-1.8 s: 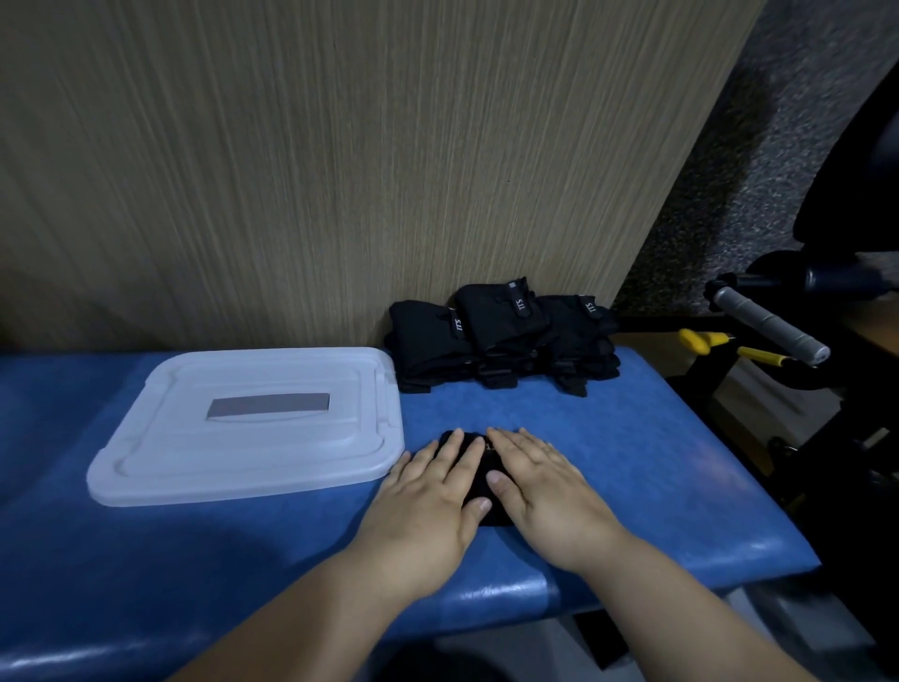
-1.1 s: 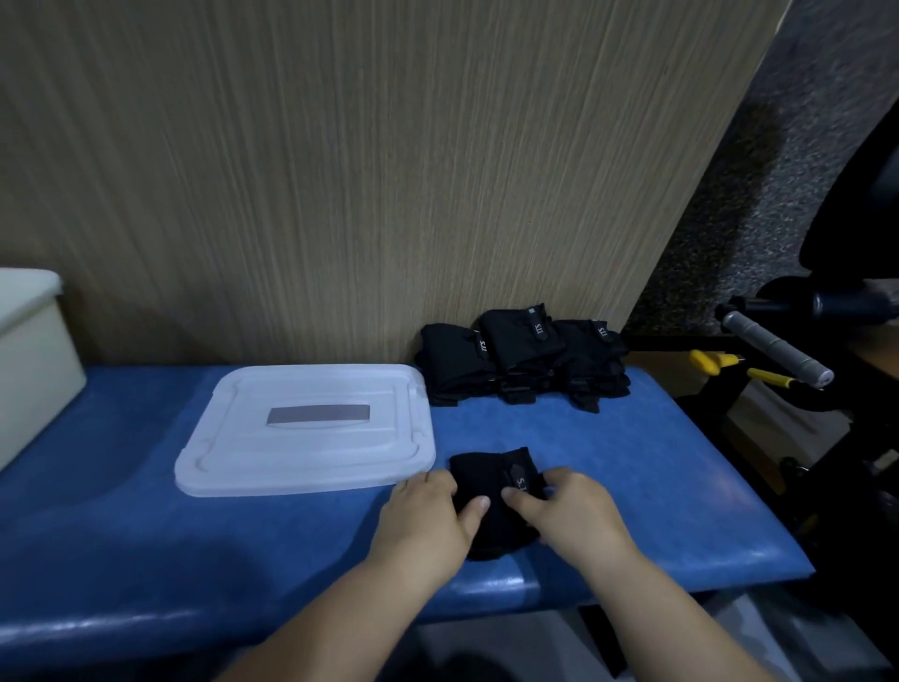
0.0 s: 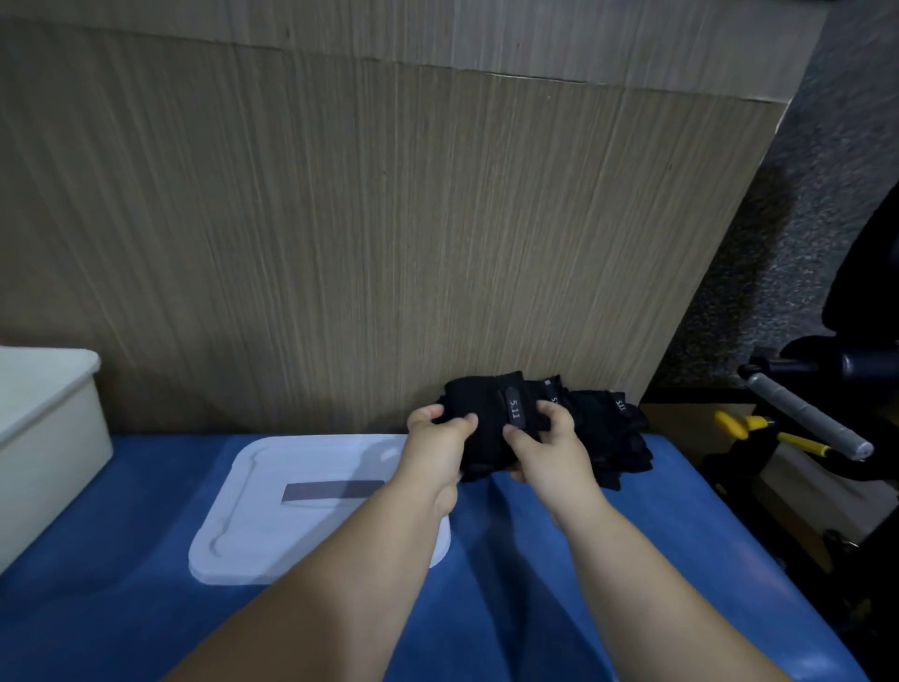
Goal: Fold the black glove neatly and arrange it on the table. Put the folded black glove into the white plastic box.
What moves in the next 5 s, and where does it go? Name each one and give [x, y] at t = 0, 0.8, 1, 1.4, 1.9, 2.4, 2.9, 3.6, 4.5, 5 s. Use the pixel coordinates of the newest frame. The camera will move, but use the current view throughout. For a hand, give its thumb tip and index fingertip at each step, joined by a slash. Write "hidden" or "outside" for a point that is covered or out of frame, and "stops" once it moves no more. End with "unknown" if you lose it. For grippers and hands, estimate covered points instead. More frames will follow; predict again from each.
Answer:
folded black glove: [487, 415] [477, 395] [477, 399] [481, 406] [480, 400] [467, 405] stops
white plastic box: [42, 436] [42, 436] [42, 436] [42, 436] [42, 436] [42, 436] [42, 436] outside [74, 456] [131, 454]
left hand: [473, 415]/[447, 404] [462, 402]/[443, 377] [463, 398]/[462, 370] [471, 405]/[468, 383] [468, 399]/[462, 378] [433, 400]/[424, 379] [142, 446]/[137, 429] outside outside outside
right hand: [506, 424]/[531, 402] [491, 403]/[507, 364] [490, 400]/[490, 365] [490, 405]/[497, 378] [492, 395]/[497, 369] [468, 387]/[474, 359] [219, 427]/[230, 392] outside [120, 431]/[171, 389] [275, 432]/[260, 450]

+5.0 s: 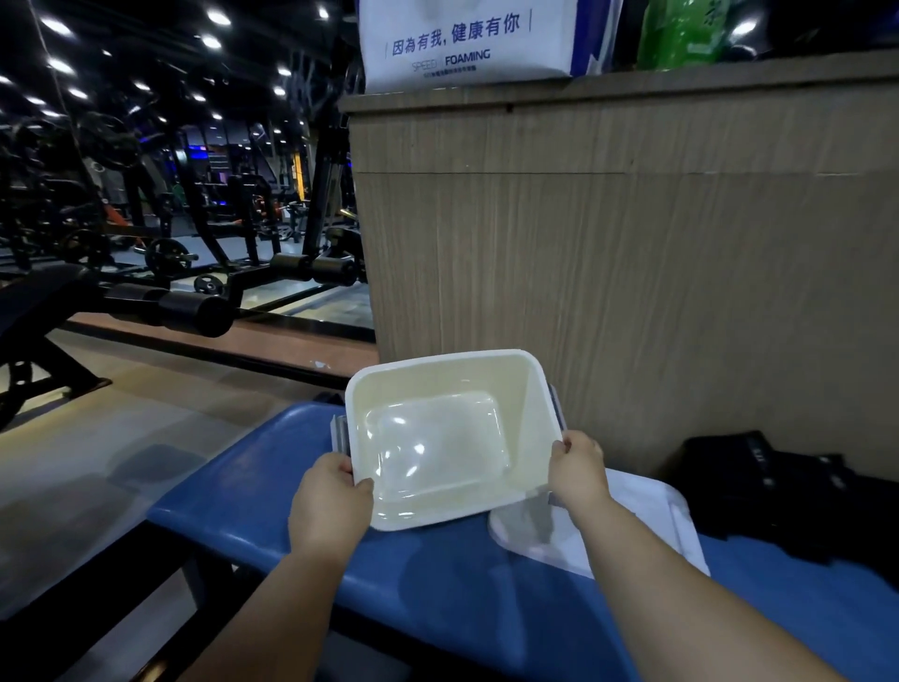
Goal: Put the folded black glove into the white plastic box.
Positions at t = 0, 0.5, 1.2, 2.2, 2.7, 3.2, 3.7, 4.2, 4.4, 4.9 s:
white plastic box: [449, 439] [577, 473] [567, 473] [528, 462] [529, 462] [533, 464] [529, 455] stops
left hand: [364, 479]/[358, 476] [485, 514]/[482, 507] [478, 518]/[472, 517] [453, 530]/[436, 533] [479, 536]/[450, 547] [544, 520]/[534, 536] [688, 502]/[684, 504] [716, 449]/[710, 472] [732, 457]/[693, 463] [727, 462]/[716, 457]
right hand: [565, 445]/[554, 456] [667, 500]/[659, 495] [635, 522]/[641, 487] [605, 490]/[616, 464] [627, 495]/[634, 487] [658, 509]/[655, 517] [733, 507]/[723, 526] [744, 492]/[736, 524] [741, 488]/[737, 522] [745, 477]/[736, 512]

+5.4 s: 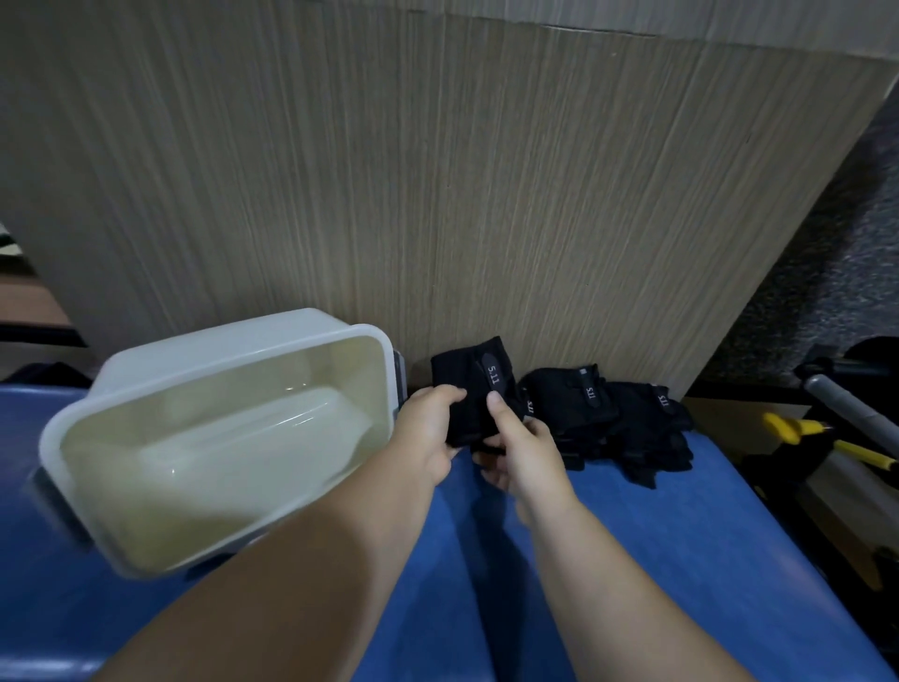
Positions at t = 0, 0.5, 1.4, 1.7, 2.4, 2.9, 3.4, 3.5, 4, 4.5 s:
folded black glove: [475, 387] [422, 446] [313, 460] [308, 454] [307, 443] [301, 431] stops
left hand: [464, 395]/[465, 390] [404, 444]/[414, 431] [291, 459]/[263, 438] [282, 456]/[265, 438] [287, 450]/[286, 427] [290, 443]/[284, 416] [290, 444]/[280, 415] [290, 443]/[279, 414] [361, 455]/[347, 436] [480, 442]/[475, 435]
right hand: [487, 391]/[492, 415] [431, 425]/[433, 427] [329, 450]/[341, 456] [323, 443]/[353, 425] [324, 462]/[321, 421] [309, 446]/[323, 410] [307, 444]/[317, 406] [307, 439]/[315, 402] [411, 448]/[408, 454] [521, 444]/[517, 439]

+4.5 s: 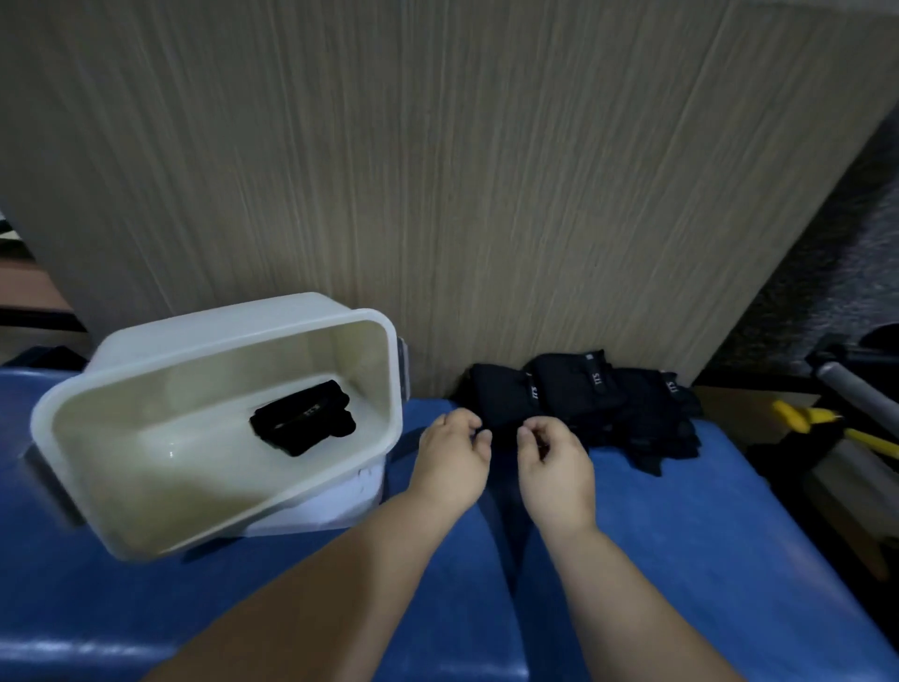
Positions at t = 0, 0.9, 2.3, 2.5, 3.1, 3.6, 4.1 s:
folded black glove: [575, 384] [576, 380] [424, 444] [356, 468] [275, 480] [234, 452] [220, 457]
left hand: [483, 428]/[478, 420] [578, 394]/[538, 389] [380, 435]/[399, 413] [317, 457]/[342, 434] [224, 466]/[244, 458] [196, 439]/[163, 428] [188, 463]/[182, 439]
right hand: [525, 430]/[521, 424] [581, 414]/[586, 409] [464, 374]/[427, 402] [371, 430]/[357, 436] [280, 454]/[282, 434] [260, 431]/[273, 426] [240, 450]/[254, 429]

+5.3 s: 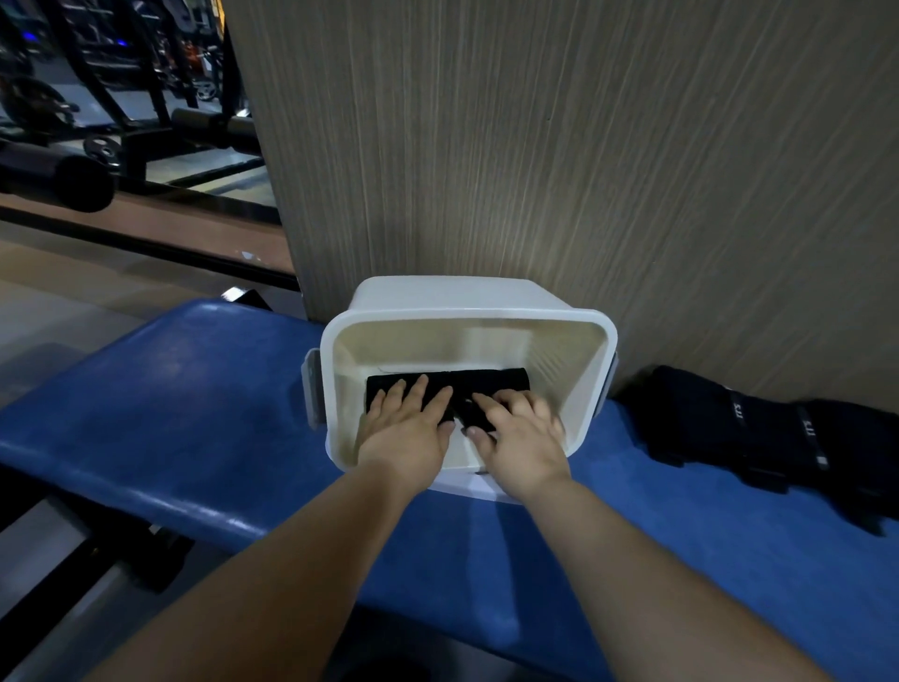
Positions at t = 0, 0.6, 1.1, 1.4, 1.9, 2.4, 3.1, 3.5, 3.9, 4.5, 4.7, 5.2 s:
folded black glove: [700, 405] [700, 405] [700, 405] [700, 405] [700, 405] [700, 405] [700, 405] [711, 405] [734, 395] [664, 475] [593, 467] [512, 420]
left hand: [448, 412]/[445, 376] [452, 403]/[452, 370] [457, 401]/[449, 362] [503, 410]/[486, 386] [531, 431]/[517, 406] [602, 443]/[590, 439] [692, 433]/[662, 427] [712, 415]/[663, 406] [711, 401]/[707, 396] [611, 449]/[633, 441] [553, 448]/[573, 436] [484, 400]/[445, 375]
right hand: [471, 420]/[476, 387] [477, 415]/[480, 381] [487, 411]/[494, 373] [520, 425]/[514, 408] [562, 438]/[558, 406] [644, 456]/[635, 435] [711, 471]/[716, 438] [714, 472]/[722, 436] [766, 469]/[772, 439] [686, 430]/[647, 421] [606, 447]/[593, 430] [538, 406]/[541, 404]

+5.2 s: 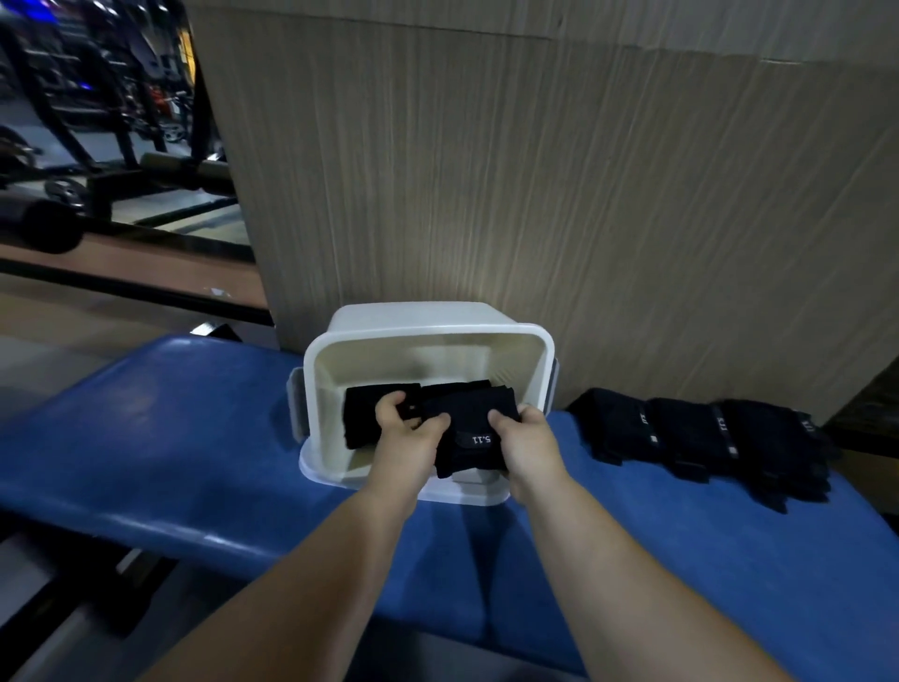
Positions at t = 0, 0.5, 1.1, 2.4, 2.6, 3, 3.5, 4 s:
folded black glove: [466, 427] [456, 394] stops
left hand: [441, 410]/[407, 391] [430, 389]/[425, 376] [435, 390]/[430, 369] [437, 397]/[431, 376] [437, 399]/[430, 377] [438, 399]/[431, 375] [441, 389]/[421, 365] [514, 420]/[489, 422]
right hand: [489, 414]/[492, 413] [478, 376]/[490, 374] [464, 393]/[476, 366] [461, 403]/[467, 379] [461, 403]/[466, 379] [458, 402]/[467, 379] [467, 394]/[472, 364] [541, 435]/[532, 422]

